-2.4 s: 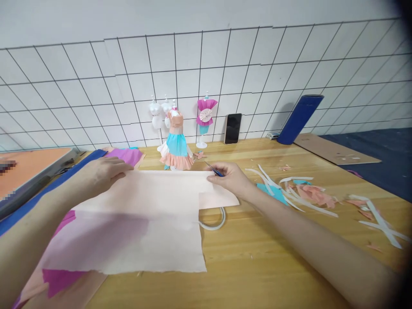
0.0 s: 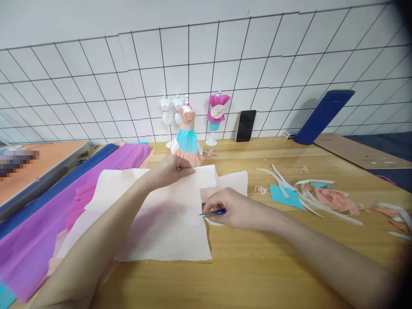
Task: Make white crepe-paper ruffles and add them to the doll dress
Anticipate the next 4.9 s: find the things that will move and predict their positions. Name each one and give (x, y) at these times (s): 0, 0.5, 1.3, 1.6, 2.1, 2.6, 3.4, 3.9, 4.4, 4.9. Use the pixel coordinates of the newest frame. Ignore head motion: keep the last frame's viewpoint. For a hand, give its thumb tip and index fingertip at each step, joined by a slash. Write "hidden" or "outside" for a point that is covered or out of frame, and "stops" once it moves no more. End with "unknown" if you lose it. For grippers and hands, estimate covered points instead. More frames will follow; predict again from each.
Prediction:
large white crepe-paper sheet: (154, 215) (156, 213) (153, 210) (147, 207) (156, 202) (166, 192) (170, 192) (164, 193) (155, 200) (154, 202)
blue thread snips: (215, 212) (207, 205) (203, 203) (207, 197) (238, 174) (222, 170) (222, 165) (247, 154) (226, 271) (223, 267)
left hand: (191, 171)/(181, 179) (191, 173)/(180, 180) (193, 183)/(185, 192) (197, 196)/(191, 202) (185, 186)/(181, 193) (184, 173)/(181, 178) (193, 168)/(191, 170) (189, 174)/(182, 183) (196, 225)/(198, 224) (194, 234)/(199, 226)
right hand: (211, 214)/(212, 219) (200, 210)/(204, 217) (195, 208)/(197, 215) (194, 200)/(196, 206) (221, 178)/(216, 176) (212, 174)/(213, 174) (214, 169)/(215, 171) (234, 159)/(230, 163) (218, 248)/(210, 272) (215, 242)/(208, 255)

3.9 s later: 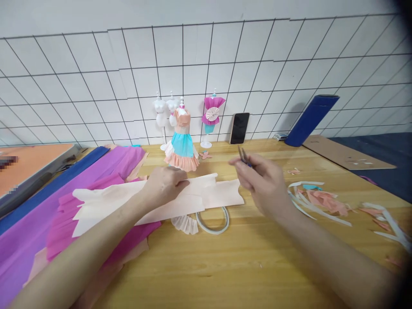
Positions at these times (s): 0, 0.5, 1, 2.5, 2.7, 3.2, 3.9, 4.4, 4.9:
large white crepe-paper sheet: (160, 202) (149, 211) (148, 212) (152, 216) stops
blue thread snips: (246, 160) (227, 289) (224, 282) (222, 273) (222, 274) (221, 275) (222, 285) (221, 276) (220, 273)
left hand: (185, 180)/(178, 189) (194, 237)/(195, 235) (192, 247)/(197, 237) (197, 251)/(200, 242) (197, 252)/(199, 242) (195, 247)/(198, 241) (192, 235)/(194, 240) (195, 250)/(198, 243) (197, 253)/(198, 246)
right hand: (232, 166)/(228, 170) (218, 263)/(210, 290) (213, 253)/(207, 270) (219, 250)/(215, 278) (218, 252)/(217, 283) (216, 253)/(212, 281) (217, 265)/(212, 297) (212, 254)/(210, 283) (211, 251)/(210, 276)

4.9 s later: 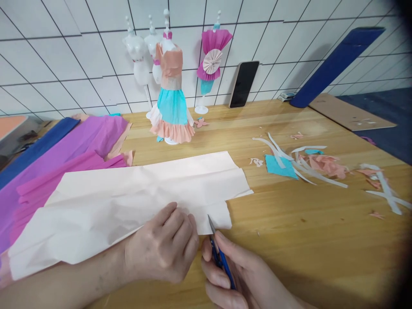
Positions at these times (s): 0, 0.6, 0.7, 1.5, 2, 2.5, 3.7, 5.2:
large white crepe-paper sheet: (135, 202) (133, 204) (133, 204) (135, 202) (134, 203) (134, 204) (140, 183) (150, 178)
blue thread snips: (219, 252) (218, 242) (218, 242) (219, 243) (218, 244) (217, 238) (221, 159) (237, 184)
left hand: (193, 238)/(194, 228) (193, 242)/(192, 236) (193, 242)/(192, 236) (192, 240)/(194, 227) (191, 240)/(194, 227) (192, 240)/(195, 228) (172, 145)/(173, 142) (223, 180)/(221, 193)
right hand: (209, 231)/(208, 256) (209, 223)/(208, 246) (208, 222)/(210, 247) (211, 226)/(211, 249) (208, 222)/(211, 247) (209, 222)/(209, 245) (211, 164)/(207, 165) (229, 175)/(233, 195)

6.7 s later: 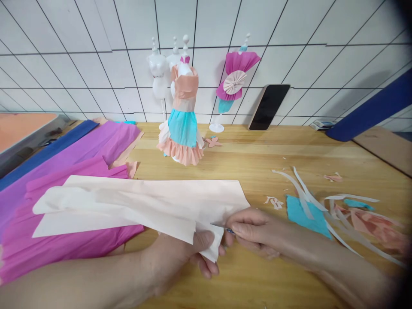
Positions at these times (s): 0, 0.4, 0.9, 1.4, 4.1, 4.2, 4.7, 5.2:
large white crepe-paper sheet: (142, 208) (142, 208) (141, 210) (141, 212) (135, 221) stops
blue thread snips: (232, 232) (231, 231) (224, 230) (224, 230) (224, 230) (223, 228) (224, 229) (217, 229)
small white crepe-paper piece: (210, 242) (211, 243) (212, 244) (214, 249) (217, 260) (218, 262) (217, 266) (218, 266)
left hand: (219, 231)/(228, 240) (223, 233)/(230, 247) (224, 233)/(226, 250) (224, 238)/(227, 251) (220, 249)/(222, 271) (224, 253)/(222, 278) (221, 258)/(223, 277) (220, 262)/(223, 279)
right hand: (224, 225)/(230, 244) (226, 220)/(232, 244) (216, 222)/(230, 246) (215, 220)/(240, 248) (225, 226)/(234, 246) (222, 226)/(223, 244) (219, 231)/(220, 246) (216, 227)/(223, 247)

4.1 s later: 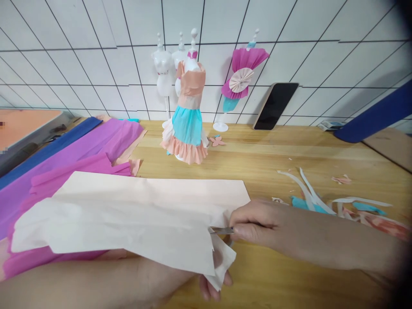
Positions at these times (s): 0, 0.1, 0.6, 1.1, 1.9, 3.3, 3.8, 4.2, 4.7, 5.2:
large white crepe-paper sheet: (138, 219) (139, 219) (139, 219) (139, 216) (136, 216) (138, 219) (137, 224) (139, 210) (139, 210) (149, 212)
blue thread snips: (229, 230) (227, 228) (229, 230) (222, 229) (224, 227) (220, 235) (224, 234) (226, 233) (247, 261) (265, 267)
small white crepe-paper piece: (221, 261) (222, 263) (221, 267) (222, 266) (221, 267) (224, 274) (227, 278) (222, 275) outside outside
left hand: (225, 249)/(226, 272) (229, 254)/(226, 279) (225, 259)/(227, 278) (224, 263)/(227, 280) (223, 264)/(227, 280) (227, 270)/(229, 284) (225, 265)/(226, 291) (231, 276)/(235, 259) (244, 290)/(242, 264) (134, 203)/(153, 182)
right hand: (230, 226)/(239, 247) (227, 226)/(228, 244) (224, 232)/(224, 247) (220, 227)/(227, 247) (227, 230)/(244, 243) (228, 237)/(241, 256) unknown

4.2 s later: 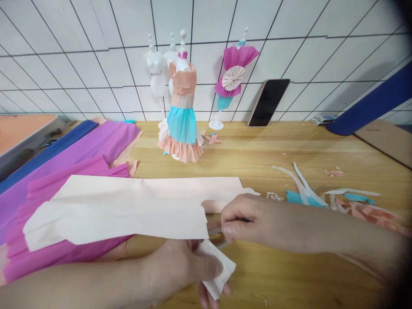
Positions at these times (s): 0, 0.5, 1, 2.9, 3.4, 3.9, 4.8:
large white crepe-paper sheet: (135, 209) (135, 209) (146, 213) outside outside outside outside
blue thread snips: (222, 228) (243, 254) (259, 259) (259, 260) (253, 218) (147, 180) (108, 145)
white tape roll: (218, 237) (218, 237) (218, 237) (93, 157) (93, 156) (93, 156) (104, 154)
small white crepe-paper piece: (216, 268) (219, 282) (239, 296) (239, 291) (235, 232) (230, 211) (230, 211)
left hand: (227, 269)/(232, 254) (239, 281)/(238, 257) (132, 203)/(150, 182) (75, 163)/(90, 141) unknown
right hand: (227, 230)/(238, 245) (217, 274)/(233, 273) (256, 294)/(251, 269) (259, 294)/(248, 267) (243, 228)/(250, 226) (133, 197)/(135, 193) (98, 151)/(104, 145)

